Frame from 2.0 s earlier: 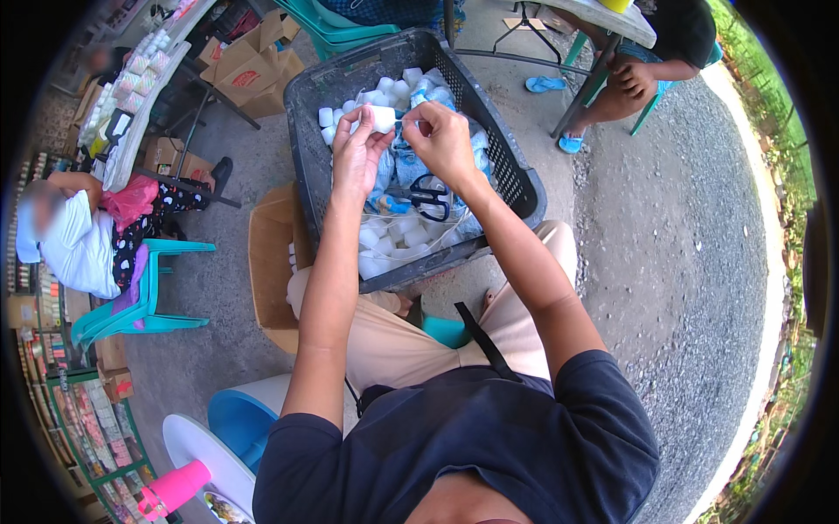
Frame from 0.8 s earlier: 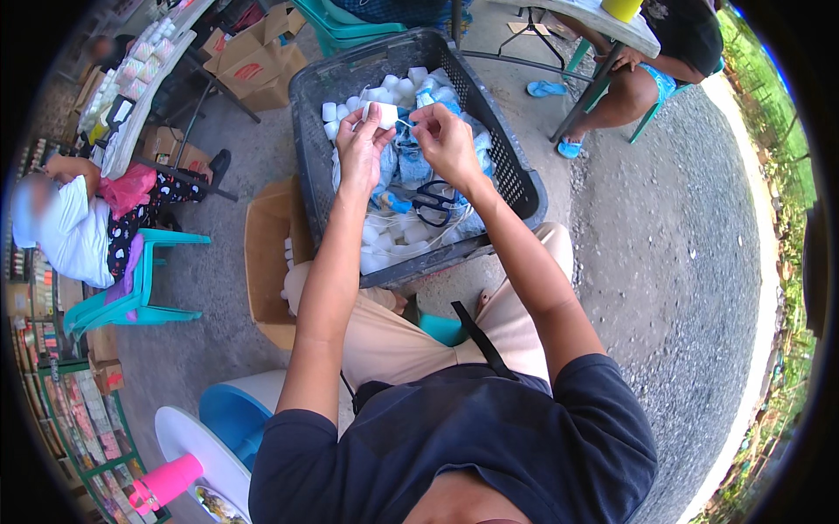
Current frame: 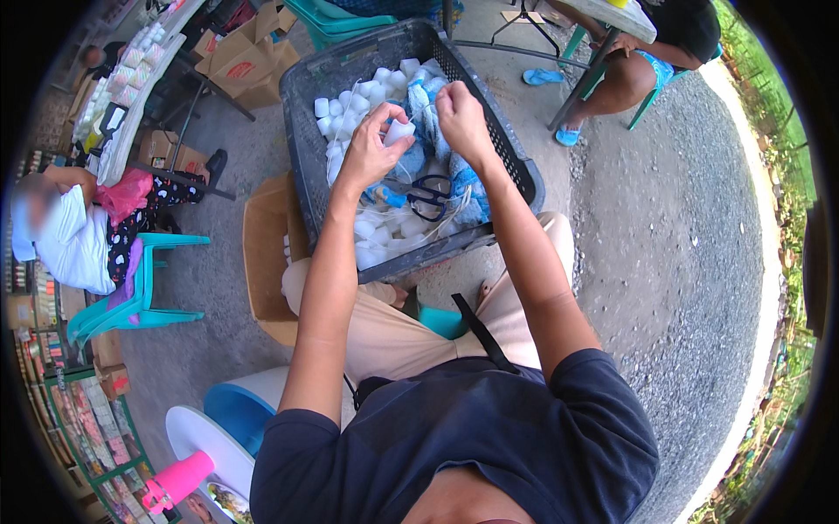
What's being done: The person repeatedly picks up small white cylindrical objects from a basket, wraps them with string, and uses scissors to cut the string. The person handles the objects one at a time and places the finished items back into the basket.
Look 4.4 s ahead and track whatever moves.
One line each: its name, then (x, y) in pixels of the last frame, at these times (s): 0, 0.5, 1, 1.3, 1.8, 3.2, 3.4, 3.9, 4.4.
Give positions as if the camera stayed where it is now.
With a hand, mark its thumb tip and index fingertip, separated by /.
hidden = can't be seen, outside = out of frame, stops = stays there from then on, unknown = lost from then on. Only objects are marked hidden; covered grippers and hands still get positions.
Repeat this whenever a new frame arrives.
small white cylindrical candle: (399, 132) (401, 143) (396, 141) (394, 145) (399, 144) (398, 150) (394, 146) (399, 140) (378, 124)
left hand: (412, 139)/(408, 122) (403, 110)/(413, 120) (400, 111)/(407, 117) (402, 112)/(407, 118) (407, 115)/(409, 116) (405, 112)/(414, 121) (399, 109)/(409, 115) (403, 108)/(411, 102) (350, 96)/(365, 90)
right hand: (436, 96)/(440, 99) (418, 119)/(418, 118) (411, 124)/(414, 121) (415, 123)/(413, 119) (414, 116)/(417, 111) (408, 121)/(410, 125) (400, 120)/(400, 129) (406, 112)/(407, 118) (388, 140)/(393, 147)

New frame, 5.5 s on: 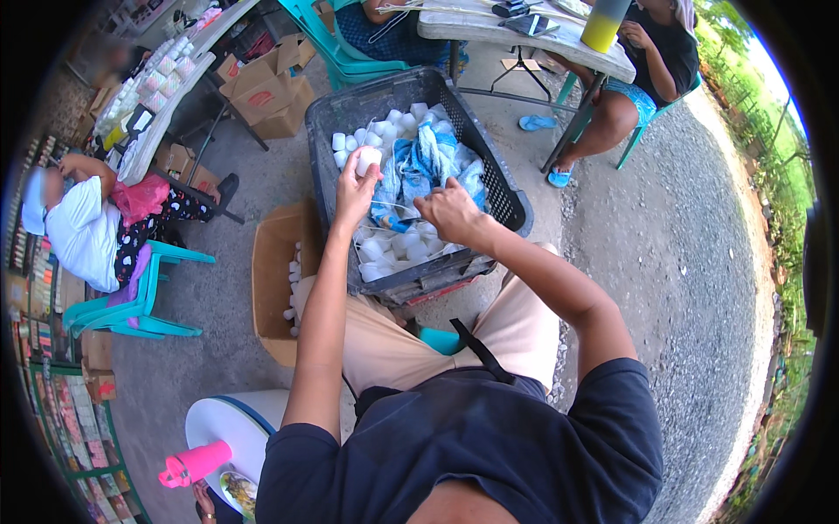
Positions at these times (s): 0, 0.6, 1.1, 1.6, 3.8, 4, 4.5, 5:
small white cylindrical candle: (368, 161) (417, 182) (419, 195) (412, 197) hidden hidden hidden hidden
small white cylindrical candle: hidden hidden hidden hidden hidden (381, 124) (389, 131) (400, 141)
scissors with dark blue handles: hidden (469, 140) (476, 159) (477, 169) hidden hidden hidden hidden
blue and white cloth: (423, 160) (423, 160) (423, 160) (423, 160) (427, 149) (426, 136) (422, 150) (433, 145)
left hand: (378, 162)/(375, 150) (427, 185)/(418, 164) (433, 202)/(414, 178) (425, 208)/(411, 183) (390, 138)/(391, 131) (376, 120)/(376, 121) (401, 138)/(409, 139) (377, 130)/(399, 129)
right hand: (436, 216)/(429, 210) (441, 163)/(451, 140) (455, 173)/(464, 159) (447, 185)/(458, 175) (432, 152)/(446, 145) (440, 116)/(440, 124) (415, 135)/(414, 133) (421, 126)/(416, 118)

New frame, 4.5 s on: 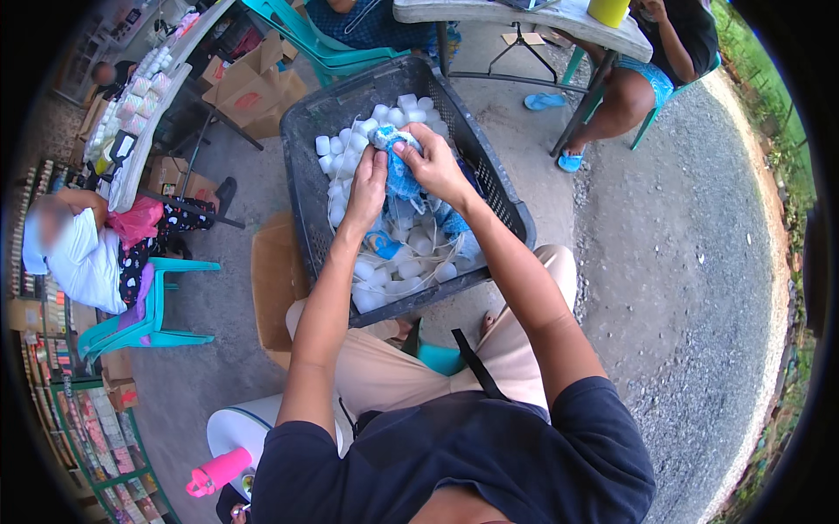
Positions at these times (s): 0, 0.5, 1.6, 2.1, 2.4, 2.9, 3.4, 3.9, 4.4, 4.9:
small white cylindrical candle: (374, 134) (381, 152) (400, 154) (351, 136) (328, 141) (349, 144) (362, 149) (385, 178) (410, 210) (411, 210)
blue and white cloth: (400, 170) (404, 173) (417, 187) (388, 192) (375, 236) stops
bundle of white strings: (426, 262) (426, 262) (426, 262) (426, 262) (428, 256) (331, 272) (402, 272) (422, 266) stops
left hand: (383, 148)/(393, 146) (352, 144)/(380, 137) (411, 166)/(398, 130) (354, 141)/(349, 131) (320, 137)/(327, 130) (322, 141)/(349, 133) (338, 138)/(358, 136) (435, 231)/(436, 228) (432, 227)/(431, 221) (440, 205)/(445, 200)
right hand: (399, 142)/(398, 138) (401, 136)/(396, 125) (414, 125)/(408, 128) (418, 102)/(435, 76) (400, 184)/(406, 178) (376, 82)/(363, 93) (377, 146)/(377, 146) (414, 129)/(416, 127) (457, 173)/(456, 165) (478, 228)/(473, 218)

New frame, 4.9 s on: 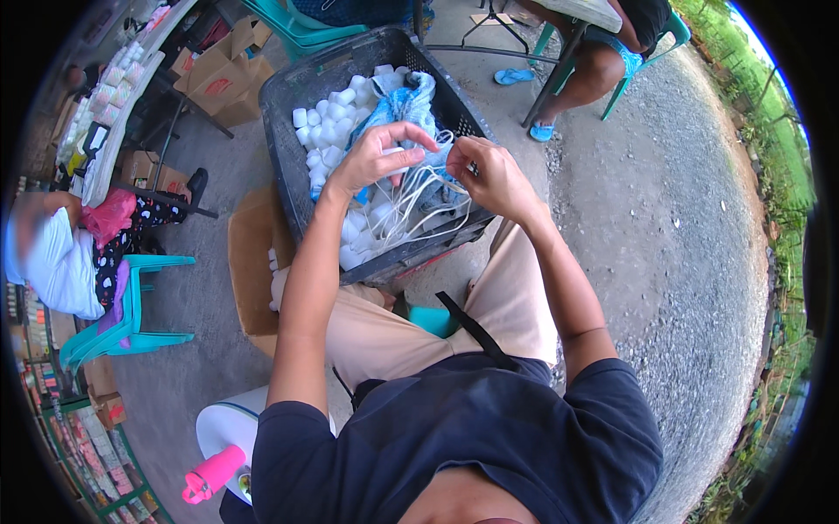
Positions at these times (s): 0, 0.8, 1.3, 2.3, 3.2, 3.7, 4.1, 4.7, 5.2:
small white cylindrical candle: (393, 160) (360, 151) (356, 125) (360, 124) (373, 119) (373, 119) (371, 118) (364, 111) (379, 122)
bundle of white strings: (418, 206) (422, 219) (424, 221) (422, 222) (395, 226) (394, 224) (392, 222) (398, 223) (405, 216)
left hand: (422, 152)/(426, 149) (378, 127)/(383, 136) (344, 109)/(369, 103) (351, 108)/(371, 102) (359, 100)/(374, 105) (359, 101)/(373, 106) (364, 101)/(373, 107) (363, 103)/(361, 98) (393, 131)/(388, 102)
right hand: (461, 175)/(455, 165) (481, 128)/(478, 113) (416, 187)/(420, 182) (436, 159)/(447, 153) (407, 117)/(410, 111) (397, 122)/(398, 116) (390, 123)/(398, 118) (395, 122)/(400, 118) (402, 108)/(389, 100)

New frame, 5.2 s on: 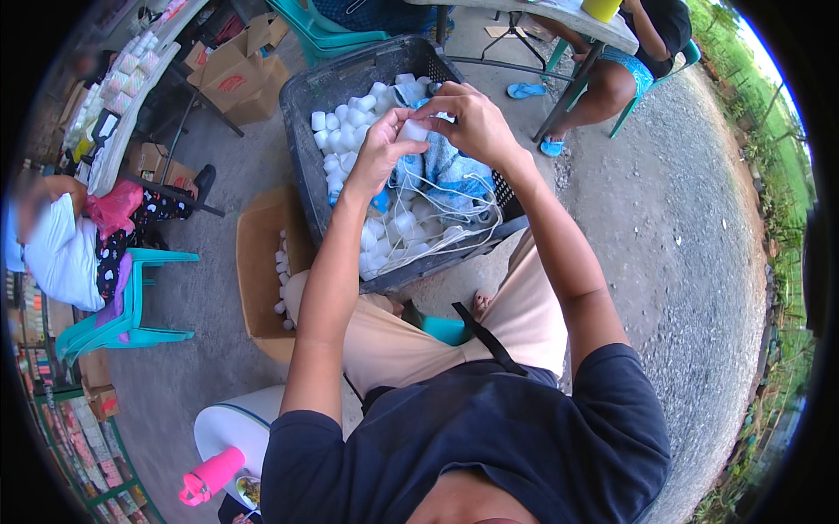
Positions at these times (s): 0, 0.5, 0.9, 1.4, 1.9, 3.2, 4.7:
small white cylindrical candle: (413, 132) (420, 141) (418, 150) (418, 156) (415, 154) (413, 155) (341, 105)
bundle of white strings: (442, 228) (441, 229) (435, 225) (438, 226) (433, 229) (438, 232) (409, 214)
left hand: (426, 142)/(423, 113) (422, 121)/(430, 125) (424, 122)/(433, 126) (430, 127)/(430, 130) (426, 126)/(422, 125) (410, 118)/(420, 118) (327, 106)/(344, 83)
right hand: (437, 120)/(426, 112) (445, 120)/(448, 119) (443, 137)/(443, 133) (441, 130)/(442, 129) (430, 133)/(432, 128) (424, 135)/(426, 138) (461, 100)/(452, 103)

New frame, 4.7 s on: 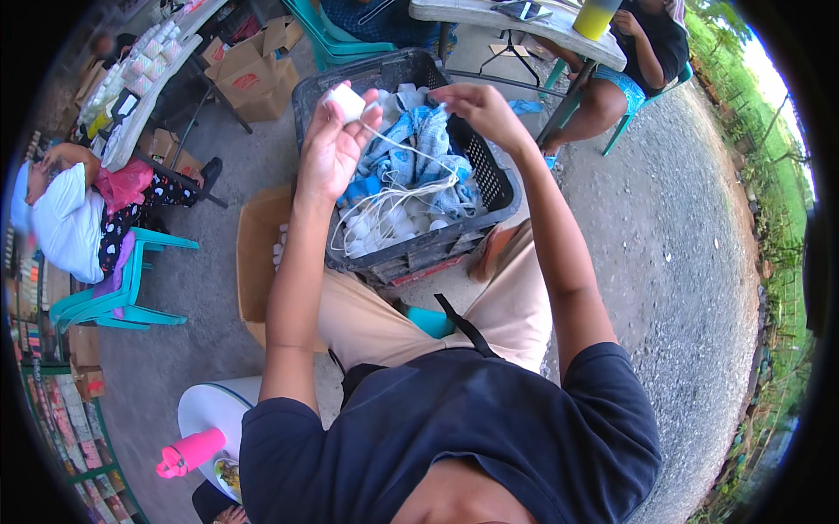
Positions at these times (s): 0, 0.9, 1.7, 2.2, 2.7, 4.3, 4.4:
small white cylindrical candle: (343, 103) (390, 178) (390, 202) (366, 186) (323, 162) hidden hidden
scissors with dark blue handles: hidden (431, 124) (456, 154) (447, 159) (370, 209) hidden hidden
bundle of white strings: (393, 199) (406, 233) (400, 245) (400, 235) (415, 199) (417, 224) (417, 224)
left hand: (331, 102)/(347, 86) (388, 177)/(396, 170) (393, 206)/(397, 192) (364, 186)/(375, 174) (315, 164)/(314, 145) (355, 124)/(353, 125) (354, 113)/(357, 117)
right hand: (447, 106)/(439, 109) (428, 138)/(437, 95) (424, 180)/(437, 128) (432, 187)/(434, 146) (376, 197)/(358, 217) (447, 82)/(428, 81) (445, 87)/(435, 84)

